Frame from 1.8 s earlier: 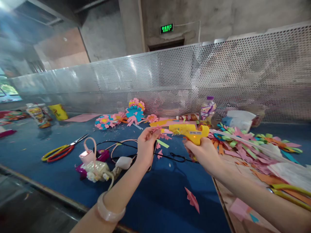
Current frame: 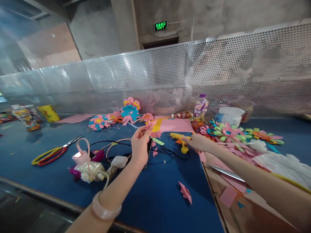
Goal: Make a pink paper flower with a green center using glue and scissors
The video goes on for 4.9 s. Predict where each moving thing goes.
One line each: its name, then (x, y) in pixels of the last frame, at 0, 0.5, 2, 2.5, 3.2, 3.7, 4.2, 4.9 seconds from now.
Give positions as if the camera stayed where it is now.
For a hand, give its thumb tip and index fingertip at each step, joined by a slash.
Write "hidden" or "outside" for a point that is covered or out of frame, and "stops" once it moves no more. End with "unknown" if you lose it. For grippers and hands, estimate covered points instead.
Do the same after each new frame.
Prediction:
pink paper flower ring: (154, 129) (162, 138) (178, 152) (182, 156) (184, 159) (179, 156) (181, 156) (183, 158)
pink paper petal piece: (185, 192) (186, 192) (200, 151) (192, 152) (192, 154) (188, 150) stops
left hand: (152, 128)/(150, 127) (161, 133)/(159, 131) (177, 146)/(175, 148) (182, 153)/(180, 153) (185, 157)/(183, 156) (180, 149)/(177, 151) (182, 150)/(180, 153) (184, 152)/(181, 153)
right hand: (182, 137)/(193, 146) (188, 196)/(185, 197) (201, 151)/(207, 140) (198, 157)/(206, 148) (199, 161)/(206, 152) (190, 156)/(191, 145) (190, 154)/(189, 161) (190, 155)/(188, 160)

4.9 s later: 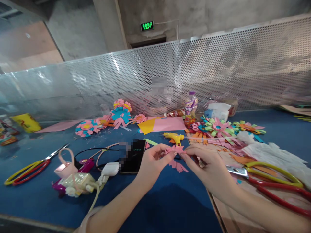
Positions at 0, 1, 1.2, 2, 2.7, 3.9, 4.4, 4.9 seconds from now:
pink paper flower ring: (175, 159) (176, 158) (178, 162) (181, 178) (179, 171) (150, 135) (148, 135) (147, 136)
left hand: (176, 153)/(174, 154) (177, 155)/(176, 154) (179, 158)/(178, 155) (178, 161)/(179, 166) (173, 162)/(175, 162) (145, 133)/(142, 135) (143, 133)/(142, 137) (141, 133)/(140, 136)
right hand: (182, 155)/(181, 160) (181, 160)/(180, 154) (185, 158)/(185, 159) (187, 165)/(190, 173) (190, 175)/(188, 179) (165, 145)/(161, 146) (152, 149)/(151, 151) (153, 144)/(152, 146)

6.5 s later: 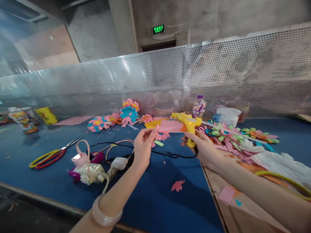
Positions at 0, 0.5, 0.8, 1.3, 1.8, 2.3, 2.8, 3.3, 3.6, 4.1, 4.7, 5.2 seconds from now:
yellow hot glue gun: (189, 123) (196, 127) (196, 130) (194, 133) (194, 134) (193, 134) (193, 138) (190, 131) (184, 143) (183, 141) stops
pink paper flower ring: (159, 135) (163, 135) (163, 134) (166, 135) (166, 135) (166, 135) (164, 133) (164, 132) (166, 135) (166, 137) (168, 143) (166, 142)
pink paper petal piece: (178, 186) (178, 186) (178, 186) (178, 186) (178, 186) (178, 186) (178, 186) (178, 186) (178, 186) (177, 186) (176, 149) (175, 149)
left hand: (156, 131)/(155, 131) (160, 134)/(158, 133) (159, 134)/(158, 133) (159, 134)/(160, 132) (160, 135)/(162, 133) (159, 135)/(161, 133) (158, 135)/(160, 134) (157, 133)/(157, 132) (159, 134)/(159, 133) (161, 135)/(161, 134) (163, 138)/(164, 137) (163, 138)/(163, 139)
right hand: (186, 132)/(187, 133) (189, 136)/(188, 142) (186, 139)/(185, 147) (184, 142)/(189, 150) (186, 144)/(191, 152) (187, 145)/(193, 154) (187, 147)/(184, 146) (182, 136)/(186, 145) (186, 136)/(192, 148) (183, 197)/(176, 193) (181, 151)/(176, 151) (179, 158)/(174, 156)

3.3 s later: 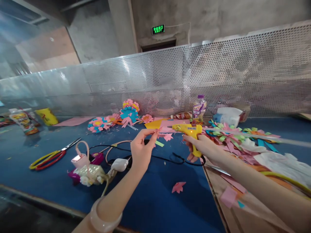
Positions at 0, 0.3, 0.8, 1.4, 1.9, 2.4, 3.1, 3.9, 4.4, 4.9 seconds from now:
yellow hot glue gun: (190, 132) (185, 144) (183, 142) stops
pink paper flower ring: (164, 133) (166, 136) (166, 137) (168, 144) (167, 143) (172, 145) (178, 152) (178, 154) (178, 152) (176, 149)
pink paper petal piece: (178, 187) (178, 187) (178, 188) (176, 150) (175, 150) (186, 136) (180, 146) (180, 148) (178, 145) hidden
left hand: (157, 134)/(157, 133) (159, 135)/(159, 134) (161, 136)/(161, 135) (163, 139)/(164, 138) (163, 139)/(163, 140) (167, 140)/(166, 139) (174, 147)/(175, 147) (175, 149)/(176, 148) (175, 147)/(174, 146) (172, 145)/(171, 144)
right hand: (183, 137)/(187, 146) (186, 136)/(193, 149) (183, 200)/(177, 196) (182, 152)/(176, 153) (180, 159)/(175, 157) (188, 136)/(193, 133) (188, 146)/(191, 146) (184, 148)/(190, 147) (183, 146)/(185, 140) (181, 146)/(178, 146)

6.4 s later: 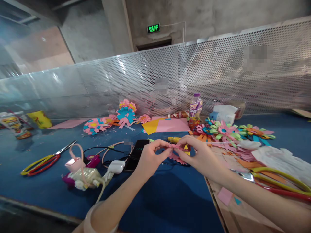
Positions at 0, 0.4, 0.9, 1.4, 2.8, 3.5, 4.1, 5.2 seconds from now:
yellow hot glue gun: (179, 141) (179, 141) (179, 141) hidden (186, 126) (184, 130) (184, 131) (182, 137)
pink paper flower ring: (176, 153) (177, 155) (176, 159) (157, 135) (150, 132) (155, 136) (155, 137) (153, 133)
left hand: (172, 149)/(173, 149) (175, 152)/(175, 151) (171, 151)/(170, 155) (152, 133)/(153, 133) (148, 133)/(146, 129) (153, 133)/(151, 131) stops

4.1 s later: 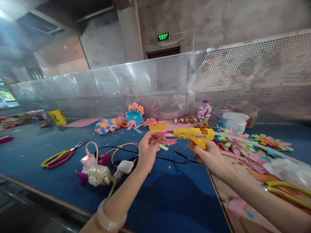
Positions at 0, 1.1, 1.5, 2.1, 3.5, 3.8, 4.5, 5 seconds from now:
yellow hot glue gun: (196, 135) (194, 141) (193, 134) (189, 151) stops
pink paper flower ring: (165, 140) (164, 136) (156, 132) (154, 130) (166, 142) (168, 142) (172, 144) (173, 146)
pink paper petal piece: hidden hidden hidden hidden (176, 141) (175, 133) (175, 137) (174, 139)
left hand: (163, 136)/(162, 134) (162, 135)/(160, 134) (156, 133)/(153, 131) (152, 132)/(149, 129) (166, 139)/(164, 138) (168, 140)/(164, 137) (171, 143)/(169, 139) (172, 143)/(170, 140)
right hand: (191, 147)/(197, 153) (189, 148)/(188, 149) (184, 141)/(187, 149) (166, 148)/(164, 147) (179, 142)/(177, 141) (183, 135)/(179, 132) (185, 138)/(190, 132) (185, 138)/(190, 134)

